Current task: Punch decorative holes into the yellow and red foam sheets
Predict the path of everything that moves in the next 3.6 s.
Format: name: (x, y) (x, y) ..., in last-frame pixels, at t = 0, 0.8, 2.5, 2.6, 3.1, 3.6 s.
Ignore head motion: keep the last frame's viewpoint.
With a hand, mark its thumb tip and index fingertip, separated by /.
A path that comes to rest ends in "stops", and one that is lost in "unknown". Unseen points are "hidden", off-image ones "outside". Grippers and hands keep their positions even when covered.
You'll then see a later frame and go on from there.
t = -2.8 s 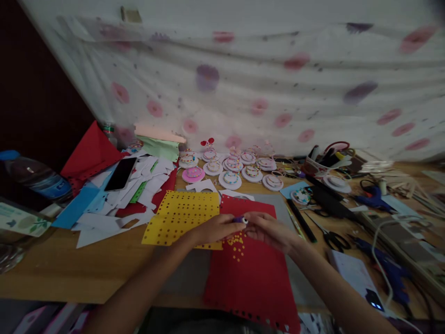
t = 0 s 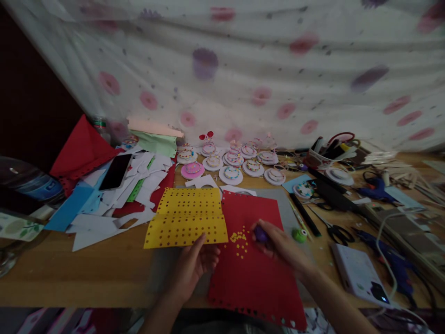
yellow perforated foam sheet: (186, 219) (187, 212) (100, 239) (109, 235) (166, 245) (179, 236)
purple craft punch: (261, 235) (232, 243) (225, 232) (230, 230) (264, 206) (241, 259)
small round white paper cake piece: hidden hidden (213, 212) (218, 211) (255, 192) (255, 192)
left hand: (209, 235)/(211, 244) (204, 218)/(206, 220) (133, 259)/(130, 251) (133, 259)/(130, 251) (202, 252)/(195, 249) (213, 243)/(204, 237)
right hand: (260, 220)/(254, 228) (228, 245)/(228, 245) (224, 240)/(219, 229) (229, 238)/(224, 228) (260, 210)/(259, 203) (235, 270)/(239, 256)

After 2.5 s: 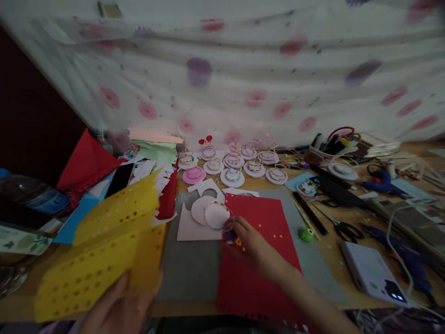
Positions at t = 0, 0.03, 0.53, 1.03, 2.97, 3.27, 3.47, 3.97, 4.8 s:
yellow perforated foam sheet: (108, 249) (117, 244) (171, 252) (184, 243) (191, 241) (186, 242) (183, 243) (169, 237) (171, 233)
purple craft punch: (230, 236) (234, 233) (268, 208) (247, 263) hidden (235, 250) (234, 252) (260, 235) (265, 224)
small round white paper cake piece: (217, 216) (222, 215) (258, 193) stops
left hand: (140, 267)/(137, 260) (140, 267)/(137, 260) (207, 257)/(200, 254) (218, 248)/(209, 241) (238, 238)/(240, 237) unknown
right hand: (230, 244)/(224, 234) (234, 242)/(229, 232) (264, 212)/(262, 204) (241, 274)/(245, 260) (237, 245)/(229, 242) (238, 253)/(229, 247) (235, 255)/(228, 250) (257, 224)/(250, 229) (248, 220)/(251, 227)

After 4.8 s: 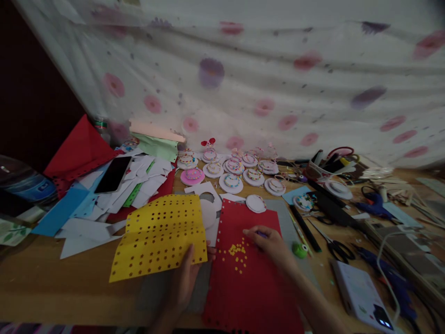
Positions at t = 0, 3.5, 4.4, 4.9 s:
yellow perforated foam sheet: (162, 236) (99, 187) stops
purple craft punch: (262, 236) hidden hidden (225, 232)
small round white paper cake piece: (256, 203) (258, 203) (261, 206) (197, 231)
right hand: (245, 230)/(247, 238) (257, 210)/(263, 203) (262, 213)/(265, 203) (206, 242)/(208, 214)

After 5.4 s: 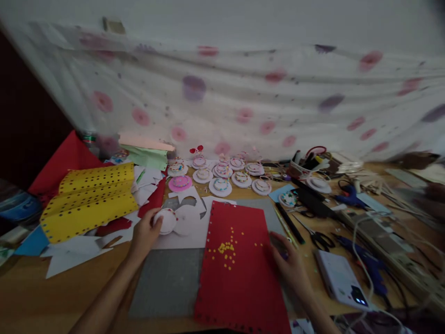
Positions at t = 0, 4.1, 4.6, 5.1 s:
red foam sheet with punched edges: (238, 264) (365, 242) (243, 249) (183, 269)
purple craft punch: (284, 253) hidden (361, 258) (282, 244)
small round white paper cake piece: (165, 221) (172, 216) (172, 216) hidden
left hand: (163, 216)/(162, 209) (307, 261)/(316, 258) (206, 226)/(196, 219) (153, 267)/(149, 258)

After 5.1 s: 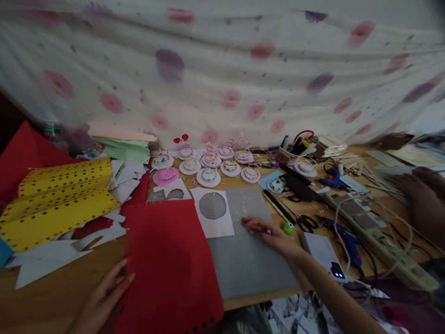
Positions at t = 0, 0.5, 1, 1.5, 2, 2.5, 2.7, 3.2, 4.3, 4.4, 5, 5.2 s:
red foam sheet with punched edges: (169, 266) (170, 265) (169, 262) (167, 261) (168, 261) (169, 260) (168, 261) (168, 261) (168, 267) (167, 270) (162, 284) (153, 265)
purple craft punch: (268, 232) (239, 247) (275, 206) (269, 207) hidden hidden hidden hidden (275, 224) (273, 226) (255, 241) (245, 250)
left hand: (134, 269)/(132, 259) (136, 269)/(140, 258) (135, 271)/(139, 253) (133, 272)/(136, 256) (133, 272)/(136, 255) (131, 270)/(132, 259) (131, 271)/(131, 260) (131, 270)/(132, 261) (137, 257)/(141, 257) (136, 259)/(141, 257) (132, 258)/(141, 255) (140, 226)/(142, 221)
right hand: (255, 233)/(249, 226) (226, 249)/(221, 234) (262, 204)/(262, 193) (259, 209)/(257, 192) (254, 216)/(239, 198) (259, 236)/(237, 221) (258, 240)/(236, 231) (269, 239)/(248, 229) (261, 222)/(257, 208) (262, 221)/(259, 210) (218, 250)/(222, 267) (251, 245)/(238, 235)

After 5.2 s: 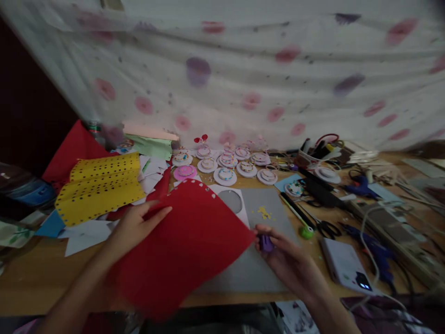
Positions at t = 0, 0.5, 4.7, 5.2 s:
red foam sheet with punched edges: (179, 246) (160, 263) (189, 240) (214, 250)
purple craft punch: (266, 242) (254, 262) (263, 186) (263, 186)
green craft punch: (307, 232) (307, 232) (245, 290) (272, 294)
left hand: (170, 210)/(170, 207) (199, 221)/(198, 217) (179, 273)/(176, 270) (221, 305)/(209, 289)
right hand: (272, 237)/(259, 227) (245, 268)/(239, 264) (248, 302)/(242, 300) (274, 304)/(261, 298)

